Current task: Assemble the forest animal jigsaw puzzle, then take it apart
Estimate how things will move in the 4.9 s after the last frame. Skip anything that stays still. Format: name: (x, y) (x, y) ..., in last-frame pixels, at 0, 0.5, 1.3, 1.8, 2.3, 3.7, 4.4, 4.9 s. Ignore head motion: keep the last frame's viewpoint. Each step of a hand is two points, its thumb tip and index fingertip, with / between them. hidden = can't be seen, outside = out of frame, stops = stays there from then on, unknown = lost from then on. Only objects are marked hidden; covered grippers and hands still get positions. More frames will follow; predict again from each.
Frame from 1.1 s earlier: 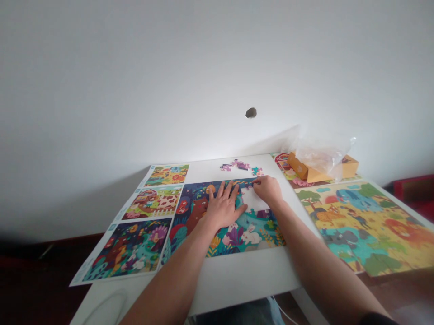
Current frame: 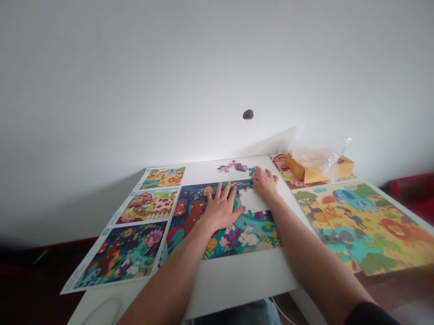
teal and pink puzzle piece: (252, 172) (252, 173) (234, 175) (234, 176) (233, 176) (239, 183) (237, 179) (235, 182)
right hand: (256, 176)/(255, 169) (256, 175)/(256, 166) (241, 178)/(243, 176) (241, 179)/(242, 177) (241, 179)/(242, 177) (244, 181)/(244, 179) (242, 180)/(242, 177) (239, 182)/(238, 180)

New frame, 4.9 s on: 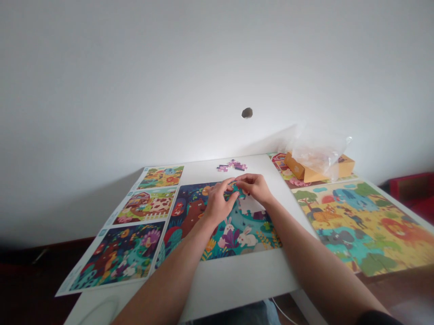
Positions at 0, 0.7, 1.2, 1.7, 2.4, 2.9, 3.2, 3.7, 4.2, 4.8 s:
left hand: (236, 191)/(234, 180) (220, 185)/(219, 181) (225, 183)/(225, 182) (226, 184)/(227, 182) (227, 185)/(229, 182) (230, 188)/(231, 185) (231, 188)/(232, 185) (235, 191)/(234, 177) stops
right hand: (237, 182)/(236, 180) (254, 178)/(251, 175) (240, 180)/(240, 183) (240, 181)/(241, 183) (241, 181)/(243, 183) (243, 178)/(245, 184) (243, 178)/(245, 184) (245, 177)/(246, 182) (244, 177)/(246, 182) (249, 173)/(250, 180)

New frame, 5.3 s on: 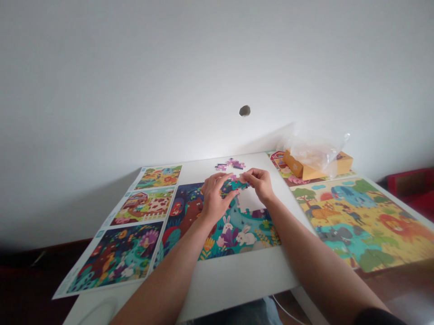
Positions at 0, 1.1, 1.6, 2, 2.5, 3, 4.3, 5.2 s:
teal and pink puzzle piece: (238, 181) (240, 186) (241, 192) (240, 196) (240, 196) (240, 197) (247, 203) (248, 205)
left hand: (236, 190)/(233, 175) (239, 195)/(237, 181) (238, 198)/(239, 186) (233, 197)/(237, 190) (234, 201)/(239, 191) (236, 204)/(240, 196) (238, 205)/(239, 198) (240, 207)/(245, 211)
right hand: (243, 174)/(245, 181) (248, 175)/(247, 177) (244, 194)/(244, 194) (245, 200)/(245, 201) (246, 199)/(244, 200) (245, 199)/(244, 200) (257, 205)/(255, 202) (259, 208)/(252, 202)

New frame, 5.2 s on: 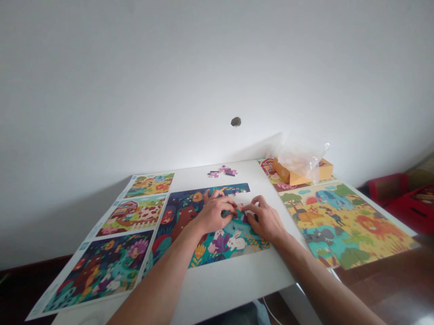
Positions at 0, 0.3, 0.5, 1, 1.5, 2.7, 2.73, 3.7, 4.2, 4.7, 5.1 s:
purple puzzle piece with dark straight edge: (231, 172) (231, 172) (231, 172) (231, 172) (226, 169) (225, 187) (225, 187) (226, 184) (226, 184) (219, 186) (225, 184)
left hand: (231, 213)/(236, 217) (234, 215)/(237, 215) (236, 220)/(237, 198) (235, 220)/(230, 193) (236, 222)/(229, 194) (226, 197)/(221, 180) (225, 197)/(220, 179) (221, 191)/(220, 188) (220, 191)/(220, 187) (222, 193)/(217, 180) (219, 190)/(218, 183)
right hand: (250, 213)/(243, 207) (249, 213)/(243, 207) (249, 214)/(243, 206) (235, 183)/(237, 176) (222, 173)/(225, 168) (231, 188)/(230, 185) (230, 189)/(229, 185) (234, 181)/(234, 180) (230, 185)/(232, 175) (227, 189)/(227, 186) (234, 181)/(232, 181)

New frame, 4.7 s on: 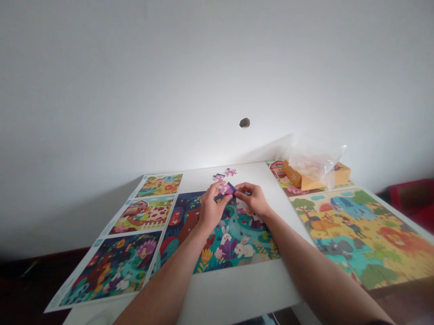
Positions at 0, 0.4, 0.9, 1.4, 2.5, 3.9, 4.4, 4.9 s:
purple puzzle piece with dark straight edge: (227, 189) (233, 187) (234, 186) (234, 187) (233, 187) (229, 192) (221, 200) (222, 201)
left hand: (230, 196)/(225, 183) (227, 193)/(226, 185) (227, 194)/(226, 186) (230, 196)/(227, 191) (225, 192)/(224, 183) (225, 195)/(225, 188) (223, 201)/(224, 196) (223, 201)/(224, 196)
right hand: (235, 192)/(235, 189) (242, 184)/(240, 183) (243, 184)/(242, 183) (242, 185)/(242, 182) (239, 191)/(243, 191) (235, 194)/(236, 199) (246, 190)/(245, 188) (240, 183)/(241, 176)

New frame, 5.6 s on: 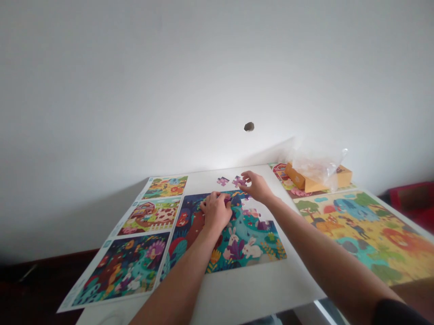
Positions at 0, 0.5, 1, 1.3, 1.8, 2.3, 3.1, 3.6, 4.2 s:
purple puzzle piece with dark straight edge: (227, 200) (231, 199) (233, 194) (231, 195) (230, 197) stops
pink and purple flower puzzle piece: (239, 182) (242, 193) (244, 192) stops
left hand: (228, 203)/(229, 197) (237, 200)/(236, 185) (235, 197)/(235, 185) (234, 196)/(234, 185) (235, 197)/(235, 186) (236, 198)/(237, 186) stops
right hand: (241, 186)/(241, 176) (246, 197)/(242, 188) (246, 197)/(241, 188) (251, 190)/(245, 184) (252, 188)/(250, 182) (250, 189)/(248, 184) stops

